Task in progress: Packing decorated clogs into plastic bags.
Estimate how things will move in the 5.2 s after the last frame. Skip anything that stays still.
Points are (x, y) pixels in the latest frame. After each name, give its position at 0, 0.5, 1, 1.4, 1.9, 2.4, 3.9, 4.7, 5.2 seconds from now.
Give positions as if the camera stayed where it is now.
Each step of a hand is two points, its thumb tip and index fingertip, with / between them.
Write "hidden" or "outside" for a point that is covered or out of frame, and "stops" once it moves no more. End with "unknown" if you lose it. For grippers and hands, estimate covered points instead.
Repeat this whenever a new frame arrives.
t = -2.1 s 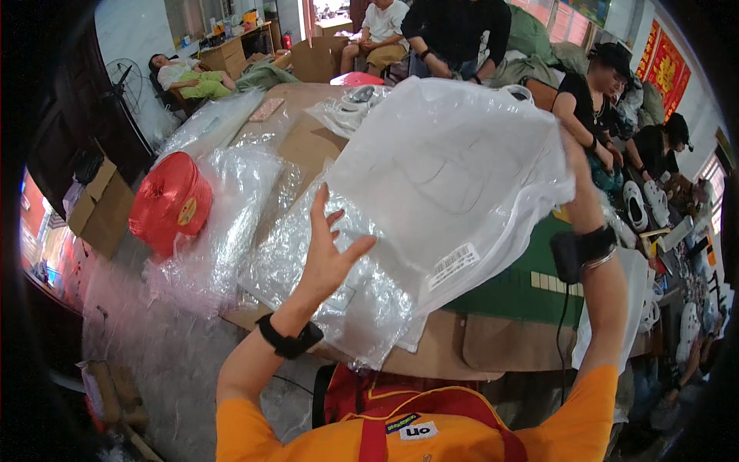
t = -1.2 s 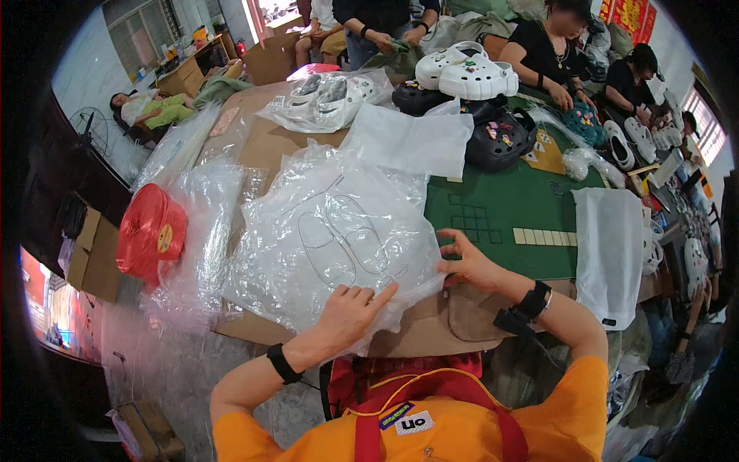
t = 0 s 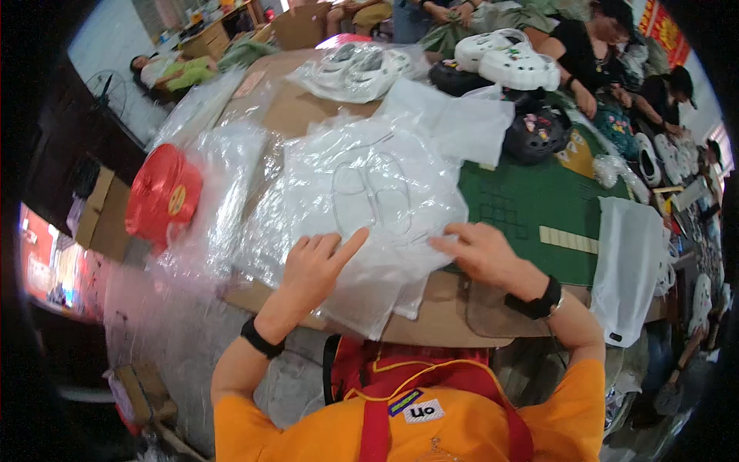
plastic bag with shoe outline print and barcode: (372, 208) (362, 215) (363, 220) (363, 220) (363, 220) (363, 220) (351, 299) (374, 234) (375, 231)
pair of white clogs with charms: (506, 60) (506, 60) (498, 54) (499, 55) (515, 30) (447, 117) (380, 242) (244, 237) (246, 238)
left hand: (332, 258)/(362, 230) (308, 278)/(304, 250) (294, 298)/(283, 277) (301, 298)/(290, 277) (305, 296)/(294, 277) (295, 284)/(289, 268) (366, 239)/(361, 228) (229, 235)/(218, 234) (232, 246)/(220, 239)
right hand: (459, 255)/(431, 241) (517, 167)/(514, 152) (510, 55)/(516, 39) (497, 48)/(507, 48) (516, 21)/(527, 14) (474, 145)/(470, 123) (443, 303)/(451, 259) (450, 301)/(440, 284) (451, 301)/(440, 290)

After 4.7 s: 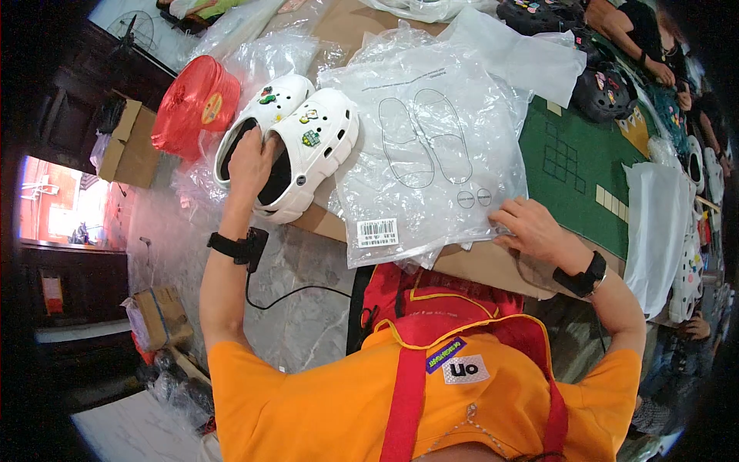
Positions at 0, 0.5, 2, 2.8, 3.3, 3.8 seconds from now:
plastic bag with shoe outline print and barcode: (430, 156) (431, 153) (430, 152) (366, 188) (422, 97) (456, 116)
pair of white clogs with charms: (289, 144) (290, 145) (288, 144) (333, 183) (377, 221) (363, 209)
left hand: (273, 140)/(259, 139) (274, 153)/(262, 145) (274, 148)/(260, 145) (302, 163)/(311, 143) (331, 227)/(340, 206) (347, 214)/(329, 207)
right hand: (503, 239)/(497, 219) (504, 240)/(496, 226) (521, 193)/(506, 186) (475, 176)/(452, 142) (483, 176)/(453, 134) (463, 217)/(423, 184)

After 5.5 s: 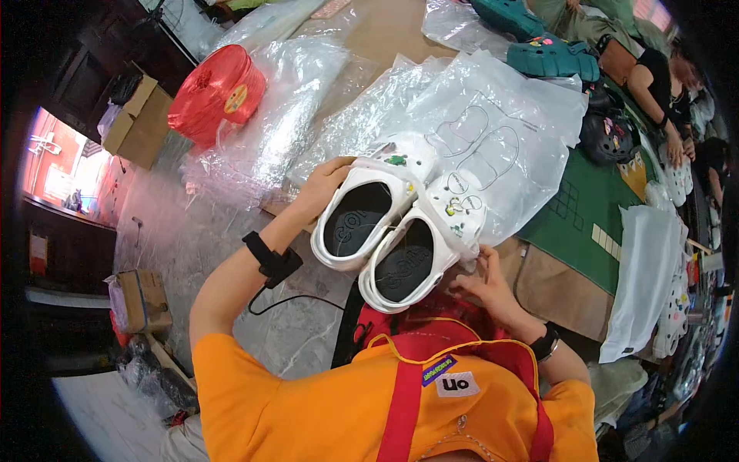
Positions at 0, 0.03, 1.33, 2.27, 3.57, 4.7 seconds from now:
plastic bag with shoe outline print and barcode: (483, 144) (482, 145) (459, 200) (489, 93) (421, 158) (425, 166)
pair of white clogs with charms: (401, 219) (403, 220) (443, 262) (461, 142) (423, 141) (433, 139)
left hand: (350, 168)/(358, 163) (348, 169)/(356, 163) (355, 278)/(355, 275) outside (419, 263)/(436, 244) (401, 198)/(409, 156)
right hand: (456, 283)/(471, 245) (458, 281)/(472, 244) (527, 307)/(524, 299) (646, 80)/(637, 62) (474, 263)/(475, 247) (482, 282)/(485, 267)

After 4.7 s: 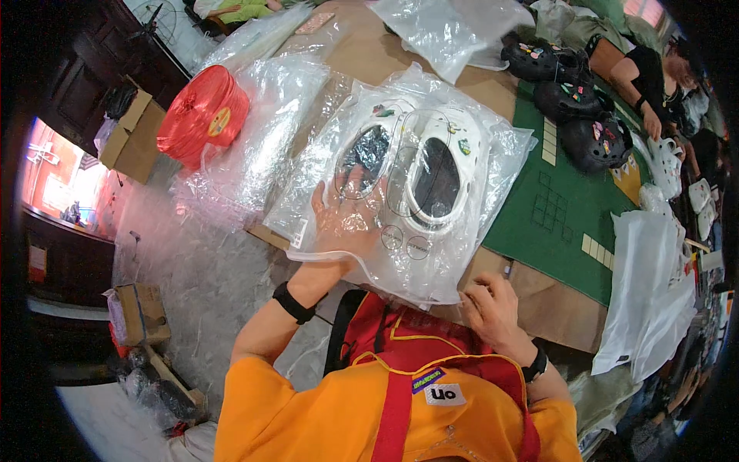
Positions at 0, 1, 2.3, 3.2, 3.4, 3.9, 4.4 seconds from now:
plastic bag with shoe outline print and barcode: (402, 191) (406, 201) (412, 191) (415, 184) (419, 185) (442, 180) (491, 151)
pair of white clogs with charms: (410, 162) (415, 169) (415, 169) (418, 168) (427, 166) (448, 167) (498, 144)
left hand: (379, 223)/(385, 182) (346, 297)/(359, 284) (304, 238)/(303, 225) (348, 212)/(352, 222) (358, 205)/(366, 217) (450, 272)/(464, 247) (498, 224)/(484, 202)
right hand: (464, 305)/(467, 290) (505, 268)/(505, 270) (477, 293)/(473, 274) (445, 260)/(434, 255) (453, 261)/(443, 256) (476, 258)/(456, 262) (530, 241)/(505, 233)

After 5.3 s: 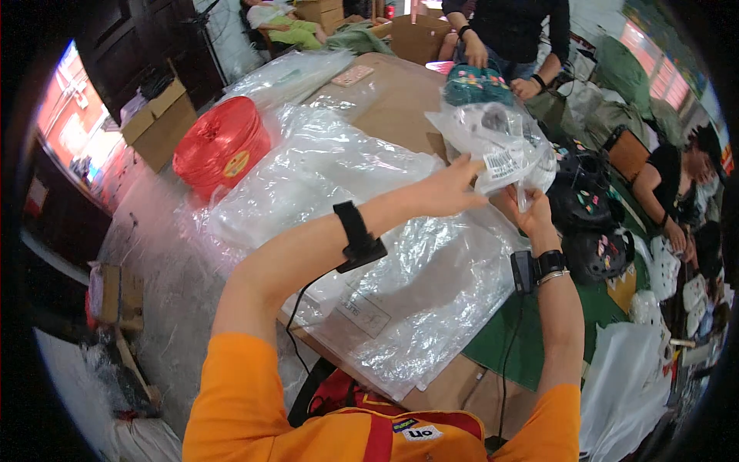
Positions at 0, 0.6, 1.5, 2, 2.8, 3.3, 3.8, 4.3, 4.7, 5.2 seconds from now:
plain frosted plastic bag: (318, 173) (319, 202) (405, 292) (447, 316) (409, 277) (405, 271) (404, 270) (405, 272) (403, 280) (398, 287)
pair of black clogs with charms: (589, 231) (589, 231) (589, 231) (589, 231) (586, 235) (584, 235) (580, 235) (577, 282) (545, 312) (526, 309)
left hand: (480, 201)/(484, 166) (337, 271)/(340, 245) (407, 332)/(408, 328) (429, 349)/(452, 349) (367, 355)/(388, 341) (364, 368)/(377, 350) (361, 371)/(377, 352) (370, 364)/(385, 347) (376, 359)/(389, 342) (376, 358)/(386, 348)
right hand: (531, 186)/(517, 181) (509, 258)/(517, 229) (469, 355)/(473, 323) (497, 353)/(507, 343) (601, 258)/(616, 243) (602, 233)/(617, 213) (594, 235)/(603, 225) (599, 280)/(603, 280) (590, 328)/(589, 326) (560, 312)/(555, 297)

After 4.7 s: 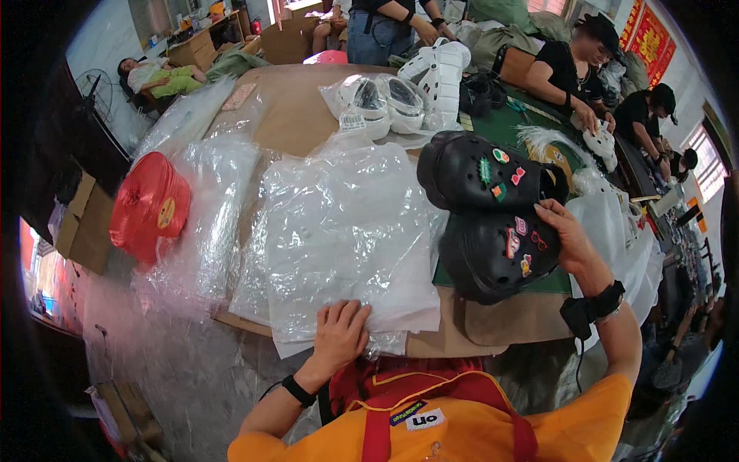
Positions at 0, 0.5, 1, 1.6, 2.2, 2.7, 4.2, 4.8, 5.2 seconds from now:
plain frosted plastic bag: (350, 243) (349, 249) (318, 253) (308, 251) (496, 147) (537, 149) (466, 208) (475, 217) (514, 169)
pair of black clogs with charms: (491, 214) (473, 220) (448, 245) (537, 233) (537, 233) (474, 245) (360, 272) (368, 271) (355, 271)
left hand: (364, 329)/(367, 307) (363, 328)/(366, 312) (319, 278)/(317, 273) (278, 274)/(282, 271) (501, 274)/(530, 273) (460, 279)/(455, 271) (312, 259)/(321, 241) (381, 273)/(337, 267) (341, 274)/(320, 268)
right hand: (538, 206)/(537, 206) (503, 204)/(493, 196) (458, 310)/(439, 274) (402, 302)/(413, 280) (599, 144)/(606, 122) (557, 198)/(555, 181) (419, 284)/(433, 244) (520, 244)/(517, 236) (585, 196)/(579, 166)

